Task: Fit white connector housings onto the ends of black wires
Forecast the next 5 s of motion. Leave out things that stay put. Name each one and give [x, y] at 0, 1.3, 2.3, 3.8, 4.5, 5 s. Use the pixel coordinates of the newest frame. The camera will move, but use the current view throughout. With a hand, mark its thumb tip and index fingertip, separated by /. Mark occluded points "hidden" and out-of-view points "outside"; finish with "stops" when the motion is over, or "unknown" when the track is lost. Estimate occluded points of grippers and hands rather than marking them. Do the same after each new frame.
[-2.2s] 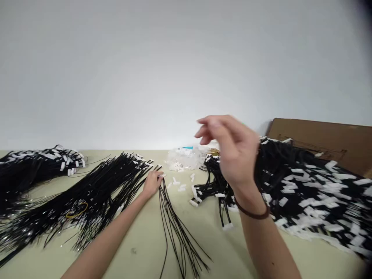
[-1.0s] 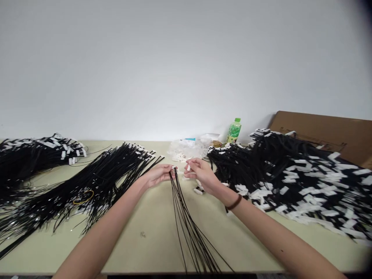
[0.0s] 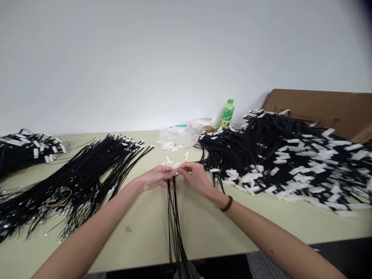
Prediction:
bundle of black wires: [175, 225] [180, 220] [182, 214] [182, 217] stops
white connector housing: [176, 170] [173, 166] [170, 160] [178, 164] stops
left hand: [178, 173]/[178, 178] [174, 165]/[174, 167] [171, 162]/[171, 165] [176, 167]/[177, 171] stops
right hand: [178, 169]/[177, 174] [177, 176]/[175, 176] [199, 149]/[195, 151] [184, 165]/[185, 171] [179, 174]/[173, 175] [178, 175]/[176, 178]

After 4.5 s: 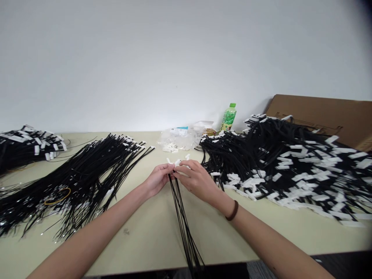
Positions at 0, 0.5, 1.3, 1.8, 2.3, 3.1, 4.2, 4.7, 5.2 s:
white connector housing: [177, 164] [178, 165] [171, 160] [170, 160] [169, 159] [174, 160] [175, 161] [175, 162] [179, 166]
left hand: [176, 167]/[178, 169] [177, 168]/[179, 171] [171, 163]/[173, 166] [170, 162]/[171, 165] [169, 162]/[170, 164] [175, 165]/[174, 168] [175, 164]/[174, 168] [176, 165]/[175, 169] [179, 169]/[179, 173]
right hand: [180, 176]/[173, 176] [179, 178]/[176, 180] [215, 141]/[213, 145] [234, 136]/[230, 140] [207, 148]/[203, 147] [188, 166]/[193, 175] [189, 165]/[187, 173] [188, 166]/[188, 171] [186, 168]/[188, 176]

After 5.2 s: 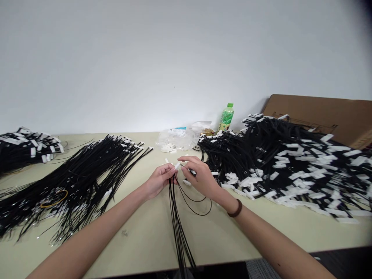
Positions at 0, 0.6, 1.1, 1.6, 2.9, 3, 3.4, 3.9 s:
bundle of black wires: [177, 222] [177, 223] [174, 218] [172, 210] [173, 220] stops
right hand: [184, 169]/[185, 176] [185, 169]/[188, 178] [184, 167]/[182, 173] [182, 169]/[182, 176] [183, 170]/[176, 169] [183, 169]/[177, 170] [184, 168]/[178, 172] [184, 164]/[180, 170]

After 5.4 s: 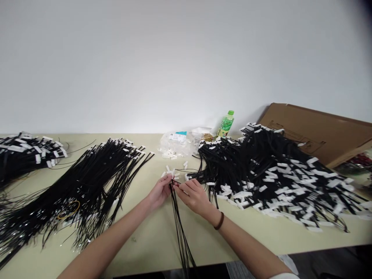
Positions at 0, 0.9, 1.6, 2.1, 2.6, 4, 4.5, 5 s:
left hand: [172, 175]/[174, 177] [173, 174]/[175, 177] [171, 174]/[173, 177] [170, 174]/[172, 177] [171, 173]/[173, 177] [175, 177]/[176, 180] [175, 177]/[176, 181] [177, 179]/[177, 184]
right hand: [178, 192]/[174, 188] [177, 190]/[174, 188] [193, 175]/[188, 175] [198, 172]/[194, 169] [188, 181]/[186, 181] [187, 181]/[187, 185] [186, 180]/[186, 183] [185, 182]/[184, 186]

